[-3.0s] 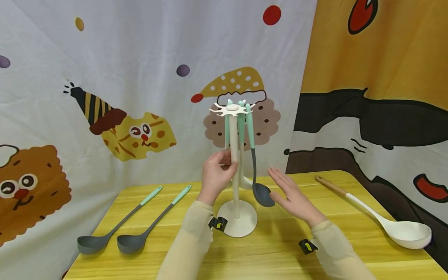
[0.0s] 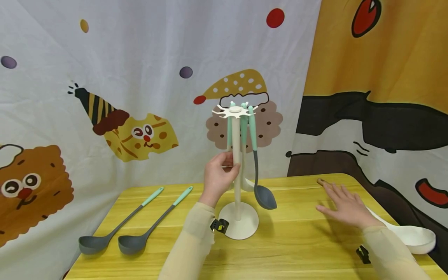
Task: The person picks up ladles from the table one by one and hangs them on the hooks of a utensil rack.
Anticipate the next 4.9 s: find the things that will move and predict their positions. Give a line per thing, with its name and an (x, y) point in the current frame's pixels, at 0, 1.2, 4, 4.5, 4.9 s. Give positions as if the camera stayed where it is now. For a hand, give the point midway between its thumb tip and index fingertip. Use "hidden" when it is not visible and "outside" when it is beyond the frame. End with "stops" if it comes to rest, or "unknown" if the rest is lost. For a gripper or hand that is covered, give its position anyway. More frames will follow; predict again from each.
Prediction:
white ladle with wooden handle: (381, 219) (381, 219) (374, 215) (365, 213) (354, 209)
right hand: (321, 194) (349, 198) (363, 211) (354, 207) (346, 203)

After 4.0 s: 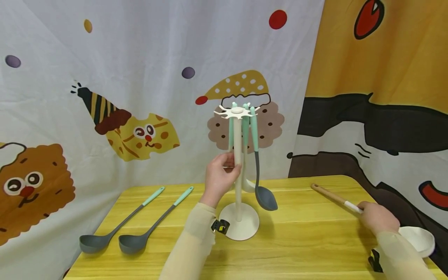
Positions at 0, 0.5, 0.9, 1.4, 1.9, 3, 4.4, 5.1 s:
white ladle with wooden handle: (375, 217) (366, 215) (355, 211) (343, 203) (331, 195) (312, 187) (298, 174) (286, 168)
right hand: (364, 213) (355, 208) (347, 205) (339, 199) (331, 193) (313, 187) (298, 178) (286, 173)

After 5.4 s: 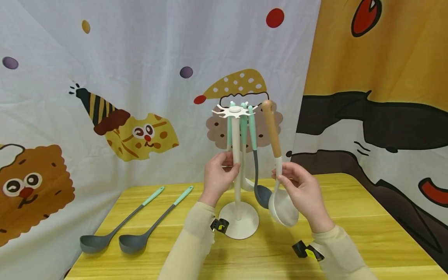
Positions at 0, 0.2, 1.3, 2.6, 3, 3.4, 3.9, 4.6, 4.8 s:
white ladle with wooden handle: (279, 166) (273, 168) (261, 174) (256, 171) stops
right hand: (279, 173) (274, 173) (261, 180) (258, 175) (260, 172) (265, 162) (267, 153) (263, 138) (263, 131)

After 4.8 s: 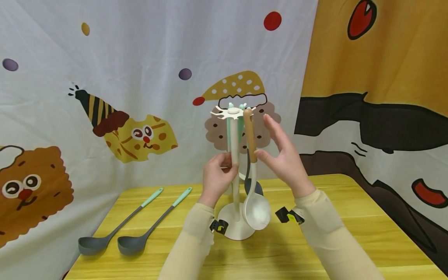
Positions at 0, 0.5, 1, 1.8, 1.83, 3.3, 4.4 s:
right hand: (261, 132) (263, 117) (261, 108) (250, 108) stops

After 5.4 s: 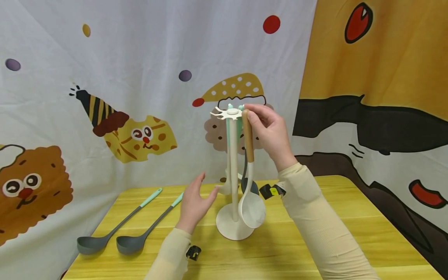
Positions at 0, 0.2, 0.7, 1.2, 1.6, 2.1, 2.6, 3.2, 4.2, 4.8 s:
gray ladle with mint handle: (153, 226) (153, 226) (153, 226) (153, 226) (153, 226) (153, 226) (153, 226) (154, 225) (159, 223) (167, 210)
left hand: (212, 181) (209, 182) (205, 191) (196, 196) (190, 200) (183, 201) (179, 207) (172, 215) (167, 214) (175, 207)

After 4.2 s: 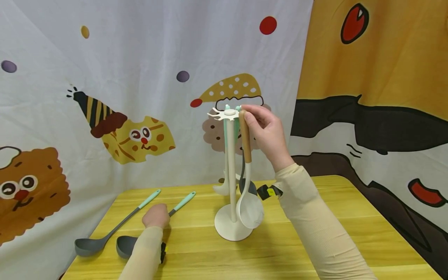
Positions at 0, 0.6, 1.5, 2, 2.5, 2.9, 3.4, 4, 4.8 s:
gray ladle with mint handle: (157, 224) (165, 211) (175, 199) (183, 190) (187, 179) (191, 171) (194, 164) (199, 160) (204, 161)
left hand: (166, 215) (173, 208) (183, 195) (187, 188) (190, 178) (194, 169) (197, 163) (203, 162) (208, 163)

